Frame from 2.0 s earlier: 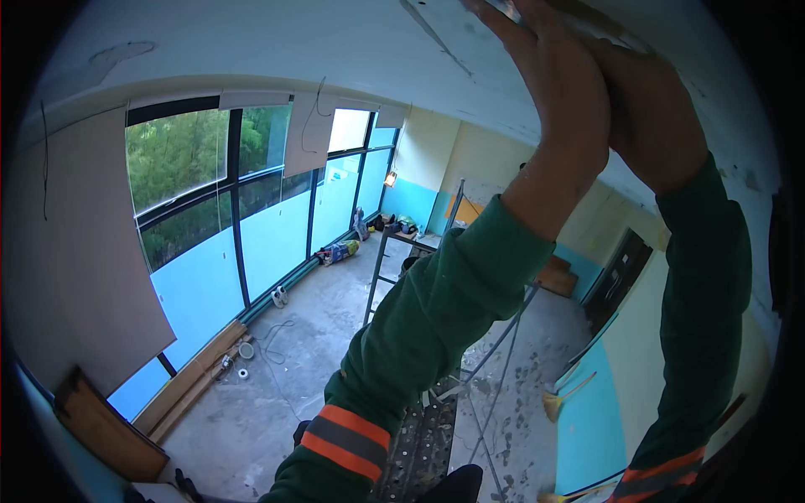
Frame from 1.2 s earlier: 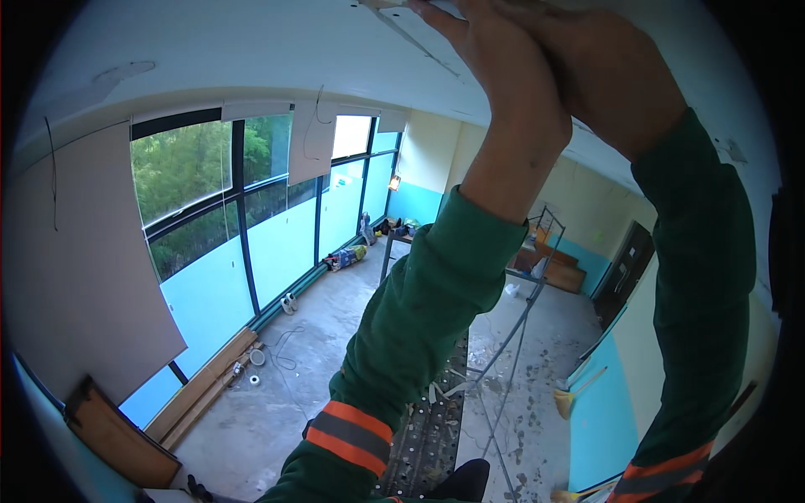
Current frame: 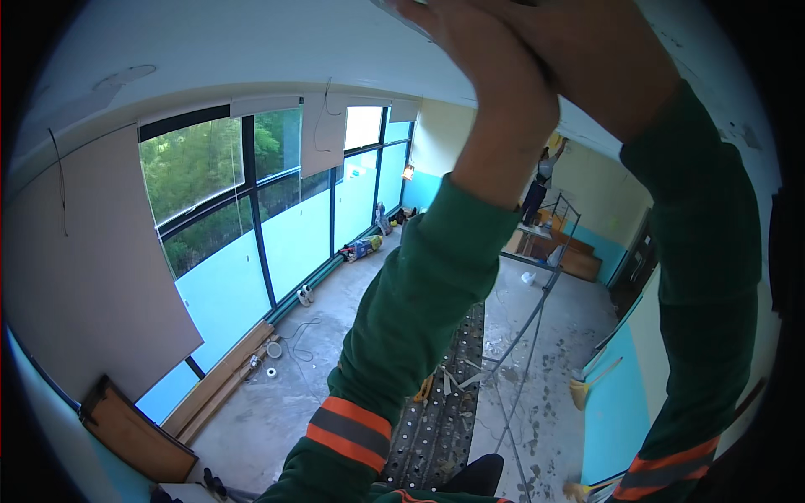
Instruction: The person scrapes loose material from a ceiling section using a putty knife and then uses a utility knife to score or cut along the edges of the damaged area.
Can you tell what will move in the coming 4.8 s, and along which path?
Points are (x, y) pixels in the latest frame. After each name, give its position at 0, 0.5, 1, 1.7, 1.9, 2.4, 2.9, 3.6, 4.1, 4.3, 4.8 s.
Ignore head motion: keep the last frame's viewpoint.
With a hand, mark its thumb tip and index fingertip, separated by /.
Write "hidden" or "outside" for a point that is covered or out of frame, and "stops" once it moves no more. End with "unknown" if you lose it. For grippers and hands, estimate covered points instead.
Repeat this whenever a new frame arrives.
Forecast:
putty knife with black handle: hidden hidden hidden hidden (482, 1) (485, 1) (490, 2) outside (414, 20) (458, 13) (460, 6)
left hand: outside outside outside outside outside outside outside outside (424, 8)/(422, 6) outside/(424, 4) outside
right hand: (533, 35)/outside (536, 40)/(503, 5) (528, 15)/outside (538, 25)/outside (578, 61)/(549, 27) (579, 55)/(547, 9) (584, 51)/(541, 11) (560, 56)/(527, 17) (516, 68)/(476, 30) (547, 65)/(512, 20) (560, 51)/(517, 8)

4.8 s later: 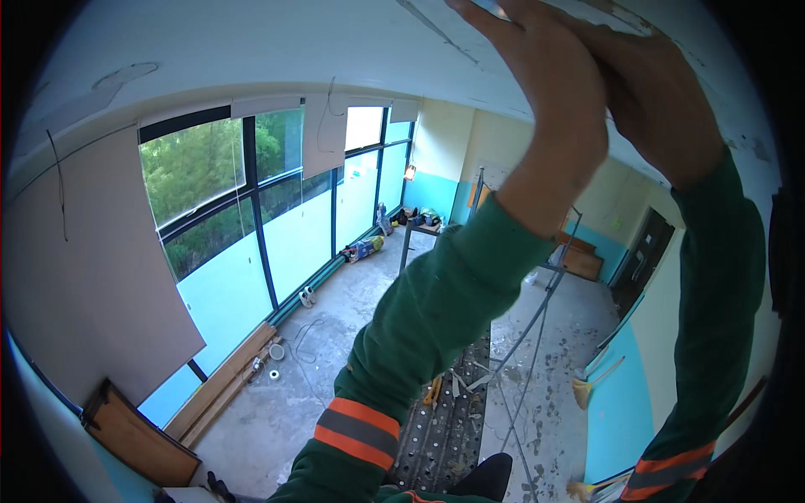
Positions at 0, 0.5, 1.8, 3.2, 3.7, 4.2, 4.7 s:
putty knife with black handle: (494, 10) (479, 11) (470, 5) (458, 12) (418, 10) (405, 12) (515, 5)
left hand: outside outside outside outside outside (405, 24)/(409, 21) outside
right hand: (588, 60)/(549, 16) (582, 64)/(540, 27) (585, 70)/(537, 22) (561, 77)/(531, 34) (543, 57)/(509, 23) (515, 62)/(466, 23) (608, 75)/(577, 24)

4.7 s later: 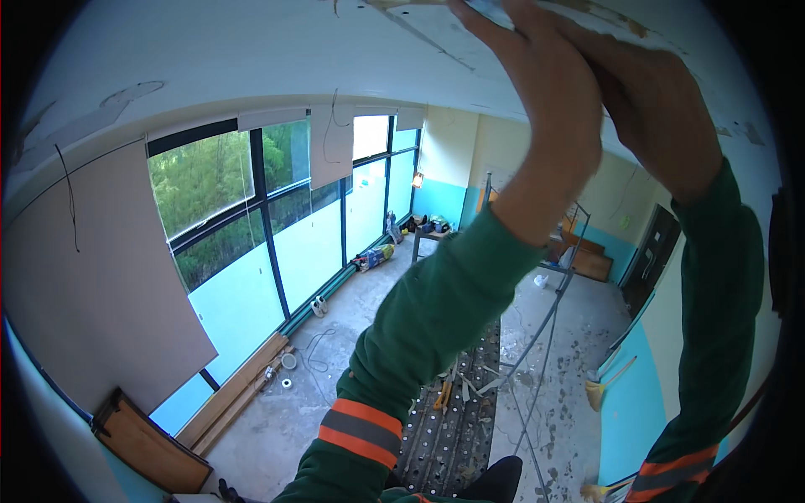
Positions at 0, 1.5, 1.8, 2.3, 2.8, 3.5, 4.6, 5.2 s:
putty knife with black handle: (496, 15) (637, 201) (568, 383) (523, 433) (524, 442) (519, 448) (499, 461) (488, 461)
left hand: outside (347, 2)/outside outside (702, 77)/(655, 20) (649, 43)/(595, 3) (605, 16)/(587, 15) (603, 16)/(603, 26) (620, 24)/(627, 45)
right hand: (591, 75)/(556, 28) (655, 262)/(659, 218) (566, 410)/(573, 391) (527, 452)/(530, 438) (526, 458)/(531, 445) (522, 465)/(525, 453) (501, 473)/(506, 462) (490, 476)/(497, 463)

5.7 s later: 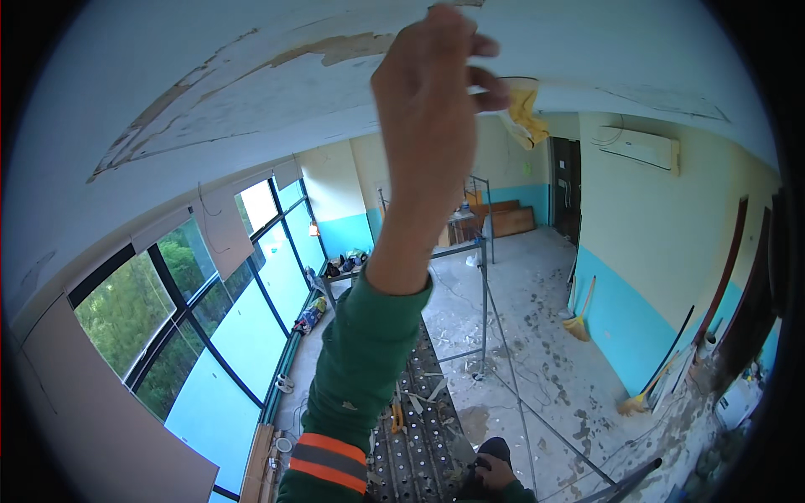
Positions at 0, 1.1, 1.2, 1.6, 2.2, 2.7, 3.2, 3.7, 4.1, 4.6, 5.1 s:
putty knife with black handle: (470, 458) hidden hidden (492, 440) outside outside outside outside (514, 4) (572, 1) outside
left hand: (450, 21)/(475, 35) (365, 457)/(359, 446) (370, 471)/(361, 464) (371, 466)/(366, 464) (382, 460)/(381, 459) (380, 458)/(372, 450) (373, 451)/(372, 455) (378, 454)/(373, 450) (373, 454)/(370, 450) (375, 454)/(373, 452) (374, 462)/(371, 456)
right hand: (477, 470)/(479, 457) (461, 488)/(463, 475) (465, 487)/(469, 475) (500, 456)/(506, 440) unknown

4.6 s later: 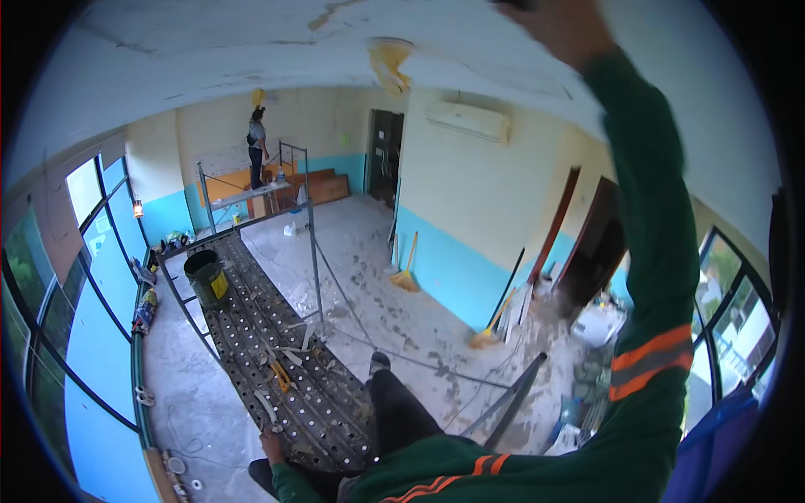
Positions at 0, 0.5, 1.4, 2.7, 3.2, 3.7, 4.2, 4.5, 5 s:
putty knife with black handle: (506, 3) (522, 1) (483, 3) (321, 444) hidden hidden hidden hidden hidden
left hand: (274, 429)/(271, 428) (279, 437)/(272, 432) (275, 431)/(270, 430) (278, 442)/(283, 442) (304, 440)/(305, 442) stops
right hand: (505, 5)/outside (536, 22)/outside (487, 2)/outside (331, 455)/(332, 452) (343, 458)/(347, 456) (338, 465)/(339, 463) stops

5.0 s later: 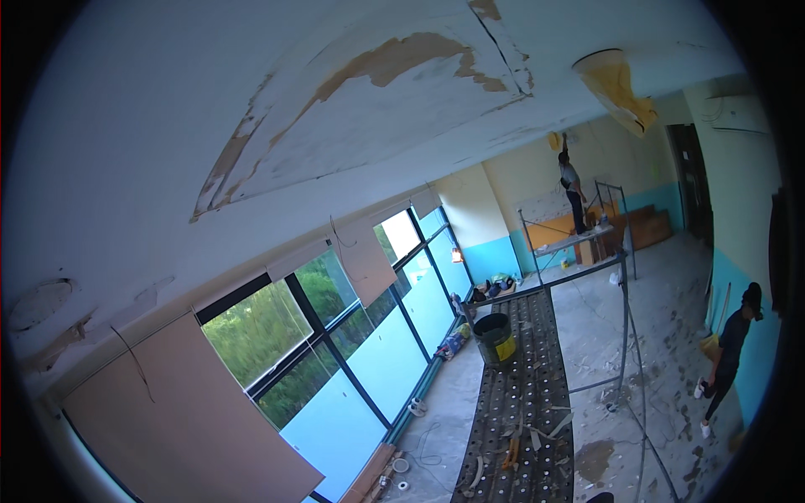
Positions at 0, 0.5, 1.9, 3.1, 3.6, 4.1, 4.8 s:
left hand: outside outside outside (497, 496)/(494, 494) (496, 496)/(494, 495) (501, 484)/(503, 484) (304, 105)/(313, 123)
right hand: outside outside outside outside outside outside (411, 130)/(347, 102)

